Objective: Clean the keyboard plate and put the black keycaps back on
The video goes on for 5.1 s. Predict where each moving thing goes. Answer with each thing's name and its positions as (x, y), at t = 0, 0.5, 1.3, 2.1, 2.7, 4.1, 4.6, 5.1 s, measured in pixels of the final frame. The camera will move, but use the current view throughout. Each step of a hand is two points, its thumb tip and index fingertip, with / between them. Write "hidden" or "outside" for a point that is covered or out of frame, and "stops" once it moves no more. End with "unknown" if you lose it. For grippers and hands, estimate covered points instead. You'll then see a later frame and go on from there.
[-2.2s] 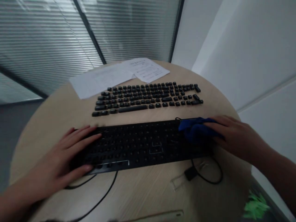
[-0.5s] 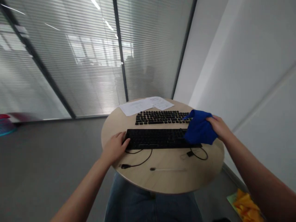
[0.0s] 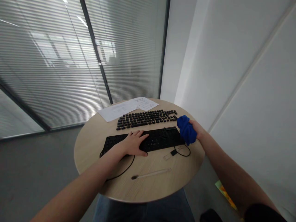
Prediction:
black keyboard plate with cable: (146, 141) (147, 140) (145, 130) (144, 129) (148, 134) (147, 137) stops
blue cleaning cloth: (186, 129) (183, 131) (191, 126) (188, 127) hidden (190, 127) (190, 127) (187, 122)
wire keycap puller with black grip: (174, 152) (174, 152) (174, 152) (174, 152) (174, 152) (183, 173) (168, 162) (167, 160)
left hand: (146, 155)/(148, 134) (146, 154)/(150, 138) (144, 128)/(147, 123) (144, 118)/(146, 118) (150, 128)/(149, 123) (174, 188)/(181, 173) (161, 166)/(164, 163) (112, 141)/(114, 139)
right hand: (185, 121)/(181, 122) (182, 124)/(178, 125) (194, 119)/(191, 118) (190, 120)/(187, 119) unknown

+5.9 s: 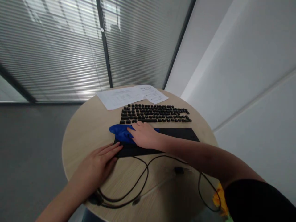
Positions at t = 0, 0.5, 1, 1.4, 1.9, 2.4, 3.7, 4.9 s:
blue cleaning cloth: (123, 133) (164, 133) (195, 135) (129, 139) (128, 143) (174, 134) (172, 130) (165, 141)
left hand: (118, 158)/(123, 148) (117, 158)/(121, 147) (118, 157)/(122, 146) (116, 160)/(117, 151) stops
right hand: (131, 137)/(128, 129) (172, 136)/(166, 131) (197, 135)/(194, 134) (140, 141)/(135, 136) (135, 149)/(137, 145) (182, 138)/(179, 136) (175, 125)/(167, 120) (172, 146)/(163, 141)

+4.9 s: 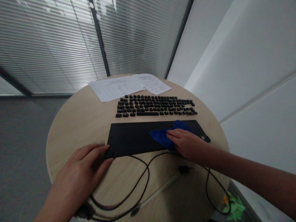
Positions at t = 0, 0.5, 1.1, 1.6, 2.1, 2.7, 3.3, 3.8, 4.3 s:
black keyboard plate with cable: (155, 137) (155, 137) (155, 137) (155, 137) (155, 137) (160, 135) (160, 130) (167, 134) (158, 142)
blue cleaning cloth: (166, 136) (196, 129) (173, 136) (174, 137) (208, 120) (222, 141) (214, 142) (227, 148) (227, 161)
left hand: (111, 159)/(109, 150) (112, 159)/(108, 149) (111, 159)/(109, 150) (111, 159)/(110, 150) (112, 159)/(110, 148) (107, 134)/(105, 127) (111, 135)/(109, 121) (101, 139)/(97, 132) unknown
right hand: (175, 143)/(165, 137) (199, 126)/(192, 123) (158, 129)/(159, 128) (160, 131)/(162, 129) (216, 109)/(208, 101) (203, 124)/(204, 128) (204, 122)/(199, 124) (225, 119)/(218, 129) (214, 139)/(209, 137)

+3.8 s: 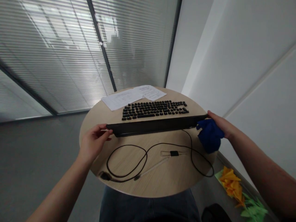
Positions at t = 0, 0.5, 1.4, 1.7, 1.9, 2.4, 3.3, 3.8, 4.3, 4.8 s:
black keyboard plate with cable: (156, 126) (154, 135) (153, 128) stops
blue cleaning cloth: (210, 135) (211, 146) (206, 139) (217, 126) (215, 119) (203, 126) (201, 127) (199, 122) (161, 148) (162, 153)
right hand: (205, 112)/(202, 121) (198, 129)/(196, 129) (194, 126)/(193, 124) (217, 109)/(216, 107) (223, 105)/(223, 103) (205, 116)/(204, 115) (203, 121)/(203, 121) (203, 118)/(202, 116) (163, 148)/(157, 140) (163, 151)/(158, 150)

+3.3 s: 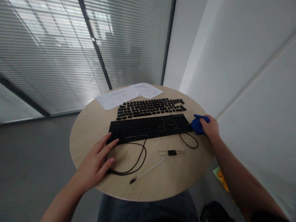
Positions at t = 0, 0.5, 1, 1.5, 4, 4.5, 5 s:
blue cleaning cloth: (199, 125) (197, 119) (159, 149) (159, 153) (165, 153) stops
left hand: (112, 157)/(117, 140) (120, 154)/(127, 149) (147, 179)/(146, 175) (152, 168)/(148, 170) (109, 124)/(111, 123) (110, 126)/(112, 124) (111, 125)/(113, 124)
right hand: (201, 118)/(201, 118) (201, 115)/(200, 114) (160, 148)/(153, 140) (160, 152)/(154, 150) (174, 132)/(173, 139) (176, 131)/(176, 139) (174, 133)/(174, 141)

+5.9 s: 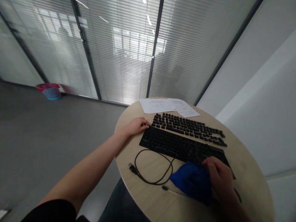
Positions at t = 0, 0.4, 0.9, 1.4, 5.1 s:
left hand: (148, 126)/(150, 126) (148, 123)/(150, 125) (149, 124)/(148, 128) (151, 113)/(150, 116) (152, 129)/(156, 130)
right hand: (207, 160)/(204, 168) (195, 146)/(192, 147) (182, 124)/(180, 126) (232, 136)/(230, 136) (243, 144)/(241, 142)

